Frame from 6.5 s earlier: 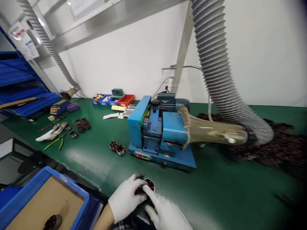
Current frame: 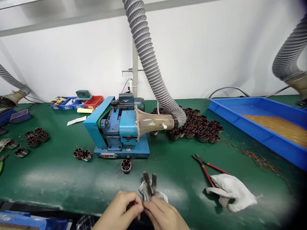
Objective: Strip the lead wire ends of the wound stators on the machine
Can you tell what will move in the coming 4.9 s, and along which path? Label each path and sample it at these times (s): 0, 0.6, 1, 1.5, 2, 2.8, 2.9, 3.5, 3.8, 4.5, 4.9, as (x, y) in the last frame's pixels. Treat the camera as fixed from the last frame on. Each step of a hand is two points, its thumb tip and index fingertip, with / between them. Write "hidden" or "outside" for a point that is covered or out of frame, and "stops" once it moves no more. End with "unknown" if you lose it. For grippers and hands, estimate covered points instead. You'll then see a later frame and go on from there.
white work glove with blackened fingers: (152, 190) (146, 186) (144, 198) (142, 199) (141, 201) (136, 202) (136, 203) (136, 203) (135, 200) (134, 198) (134, 201)
left hand: (141, 201)/(141, 212) (145, 180)/(148, 178) (146, 179)/(146, 183) (144, 180)/(143, 186) (140, 183)/(141, 189) (140, 184)/(139, 179) (140, 185)/(139, 179) (134, 181)/(136, 181) (134, 180)/(137, 181) (132, 184)/(138, 185) (131, 183)/(136, 184)
right hand: (148, 204)/(143, 210) (155, 184)/(151, 192) (156, 192)/(148, 181) (151, 193)/(144, 180) (144, 188)/(145, 194) (149, 194)/(142, 187) (147, 194)/(141, 187) (143, 193)/(137, 192) (148, 198)/(139, 192) (141, 193)/(138, 202) (140, 194)/(138, 204)

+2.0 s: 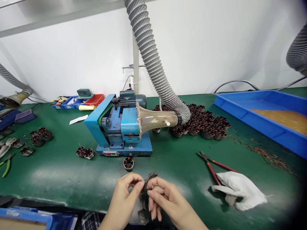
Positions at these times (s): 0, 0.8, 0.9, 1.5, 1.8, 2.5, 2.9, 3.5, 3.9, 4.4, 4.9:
white work glove with blackened fingers: (143, 200) (139, 202) (139, 202) (139, 203) (138, 200) (137, 198) (137, 200) (137, 205) (135, 205) (136, 207) (133, 203)
left hand: (142, 181)/(144, 188) (143, 183)/(142, 177) (143, 184)/(141, 177) (136, 180)/(139, 179) (136, 179)/(140, 180) (134, 183)/(140, 184) (133, 182)/(138, 183) (136, 187)/(140, 183) (133, 183)/(139, 183) (135, 188)/(142, 185) (130, 183)/(136, 180)
right hand: (146, 187)/(147, 193) (152, 194)/(144, 186) (150, 193)/(143, 186) (146, 192)/(140, 191) (151, 198)/(142, 191) (144, 193)/(141, 201) (142, 193)/(141, 203) (146, 191)/(140, 197) (149, 196)/(141, 200) (147, 191)/(141, 199) (144, 196)/(136, 194)

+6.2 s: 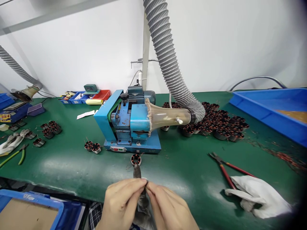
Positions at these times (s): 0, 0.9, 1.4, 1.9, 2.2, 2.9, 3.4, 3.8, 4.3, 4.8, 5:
white work glove with blackened fingers: (143, 203) (141, 205) (140, 198) (140, 200) (142, 200) (140, 200) (135, 202) (133, 202) (131, 194) (127, 195) (127, 203)
left hand: (139, 187)/(148, 184) (137, 190)/(147, 189) (133, 188)/(137, 176) (134, 191)/(143, 184) (133, 195)/(143, 186) (132, 193)/(134, 180) (131, 188)/(133, 175) (139, 186)/(140, 187) (138, 190)/(143, 198) stops
right hand: (154, 193)/(143, 189) (156, 197)/(143, 189) (148, 198)/(143, 190) (152, 198)/(142, 189) (150, 196)/(142, 190) (148, 189)/(142, 177) (141, 204)/(131, 180) (140, 195)/(131, 178) (143, 196)/(130, 179) (142, 194)/(133, 195) (136, 187)/(137, 198)

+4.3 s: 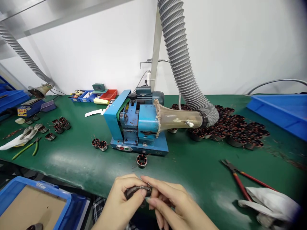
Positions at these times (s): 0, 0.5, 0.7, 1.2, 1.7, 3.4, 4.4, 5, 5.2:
white work glove with blackened fingers: (139, 193) (135, 194) (135, 201) (136, 195) (137, 195) (132, 206) (135, 198) (134, 202) (134, 201)
left hand: (146, 189)/(150, 198) (148, 188)/(149, 199) (148, 188)/(151, 198) (149, 191)/(150, 201) (148, 191)/(151, 202) (141, 194)/(144, 197) (148, 197)/(144, 201) (143, 202)/(152, 203) (144, 203)/(149, 201)
right hand: (151, 196)/(139, 178) (151, 194)/(141, 194) (145, 186)/(145, 198) (147, 183)/(150, 197) (155, 201)/(146, 191) (145, 186)/(146, 197) (145, 199)/(145, 200) (151, 202)/(145, 194) (152, 199)/(144, 192)

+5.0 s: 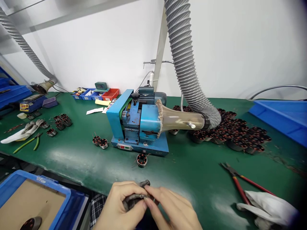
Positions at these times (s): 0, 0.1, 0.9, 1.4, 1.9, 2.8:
white work glove with blackened fingers: (135, 198) (135, 198) (135, 196) (136, 206) (136, 200) (136, 198)
left hand: (143, 199)/(152, 201) (144, 200)/(149, 198) (145, 195)/(141, 204) (148, 194)/(142, 200) (149, 195)/(147, 206) (145, 196)/(144, 211)
right hand: (152, 199)/(146, 192) (153, 196)/(145, 189) (139, 209)/(143, 184) (145, 201)/(143, 196) (144, 189)/(149, 199) (152, 198)/(140, 188)

